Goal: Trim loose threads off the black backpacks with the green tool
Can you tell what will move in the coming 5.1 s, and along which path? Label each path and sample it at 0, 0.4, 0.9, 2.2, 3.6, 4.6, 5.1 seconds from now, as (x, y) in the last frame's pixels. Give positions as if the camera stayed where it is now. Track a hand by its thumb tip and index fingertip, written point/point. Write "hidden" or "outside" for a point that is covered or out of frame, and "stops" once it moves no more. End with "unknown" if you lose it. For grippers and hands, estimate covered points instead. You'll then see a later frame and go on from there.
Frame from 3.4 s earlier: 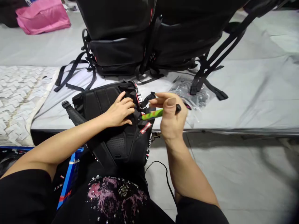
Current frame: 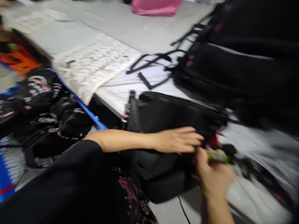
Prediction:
green thread-trimming tool: (218, 158) (231, 175) (229, 177) (193, 176) (191, 153) (188, 154) (182, 150)
black shark-print backpack: (173, 146) (160, 138) (164, 139) (176, 162) (165, 159) (167, 161) (167, 160)
left hand: (190, 152)/(190, 150) (190, 156)/(188, 149) (183, 141)/(192, 135) (148, 130)/(166, 113) (168, 136)/(205, 124) (175, 134)/(199, 121) (173, 135)/(199, 121)
right hand: (195, 143)/(196, 155) (219, 161)/(213, 164) (214, 166)/(217, 159) (173, 163)/(178, 156) (180, 147)/(177, 141) (182, 152)/(174, 143) (181, 152)/(174, 147)

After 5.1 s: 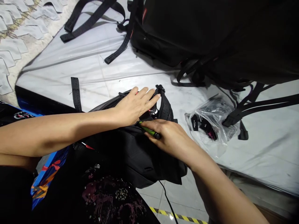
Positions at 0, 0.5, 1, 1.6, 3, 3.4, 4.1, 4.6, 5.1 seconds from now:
green thread-trimming tool: (149, 131) (150, 134) (139, 129) (141, 128) (133, 123) (134, 124) (134, 122) (200, 127) hidden
black shark-print backpack: (138, 146) (135, 148) (139, 147) (141, 148) (137, 146) (135, 147) (135, 146) (127, 149) (130, 149)
left hand: (140, 117)/(160, 95) (127, 120)/(154, 95) (123, 119)/(148, 90) (120, 111)/(146, 93) (122, 108)/(145, 93) (122, 110)/(145, 92) (122, 108)/(145, 92) (121, 108)/(142, 92) (120, 109)/(143, 92)
right hand: (148, 133)/(142, 129) (147, 134)/(143, 130) (136, 129)/(131, 121) (137, 129)/(132, 120) (128, 123)/(125, 117) (130, 123)/(127, 117) (127, 121)/(125, 116) (200, 128)/(197, 122) (194, 126)/(196, 125)

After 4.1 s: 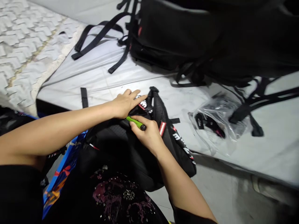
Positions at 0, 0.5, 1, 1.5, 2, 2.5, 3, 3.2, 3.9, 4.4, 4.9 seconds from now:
green thread-trimming tool: (136, 123) (203, 124) hidden hidden hidden (203, 127) (199, 131) (197, 134) (183, 152) hidden hidden
black shark-print backpack: (140, 146) (132, 149) (136, 149) (134, 151) (133, 149) (133, 149) (133, 149) (139, 157) (131, 166) (132, 156) (129, 153)
small black tag: hidden hidden hidden hidden hidden hidden (202, 125) (206, 129) (162, 129) hidden hidden
left hand: (125, 112)/(145, 96) (124, 112)/(142, 95) (123, 112)/(142, 95) (125, 112)/(142, 95) (124, 112)/(142, 95) (125, 112)/(142, 95) (126, 112)/(142, 96) (148, 108)/(151, 93) (140, 138)/(141, 126) (118, 126)/(118, 117) (118, 125)/(111, 105)
right hand: (130, 123)/(128, 118) (202, 125)/(199, 120) (198, 125)/(200, 124) (197, 128)/(196, 127) (194, 129)/(193, 128) (199, 127)/(206, 128) (208, 131)/(207, 128) (216, 138)/(205, 131) (171, 141)/(163, 139) (141, 122)/(134, 121) (134, 119)/(128, 117)

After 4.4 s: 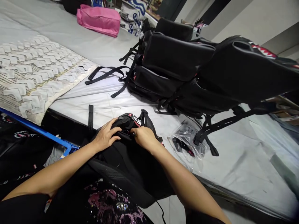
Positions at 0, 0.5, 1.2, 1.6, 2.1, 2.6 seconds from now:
green thread-trimming tool: hidden hidden (120, 125) (141, 128) (163, 181) outside
black shark-print backpack: (128, 163) (127, 160) (128, 148) (129, 148) (150, 157) hidden
left hand: (120, 136)/(121, 129) (119, 136)/(118, 119) (117, 134)/(117, 121) (114, 132)/(112, 116) (137, 149)/(147, 142) unknown
right hand: (137, 135)/(131, 134) (132, 132)/(126, 131) (120, 128)/(118, 128) (128, 133)/(125, 132) (161, 188)/(148, 178) unknown

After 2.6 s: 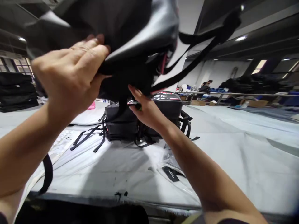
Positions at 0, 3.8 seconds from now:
left hand: (117, 73)/(108, 49) outside

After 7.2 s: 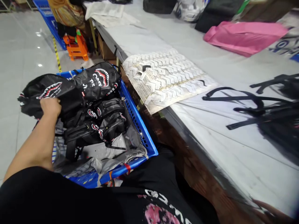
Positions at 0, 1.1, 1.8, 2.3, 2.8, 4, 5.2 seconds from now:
black shark-print backpack: (50, 95) outside outside (285, 203) (246, 180) (270, 187) (279, 185)

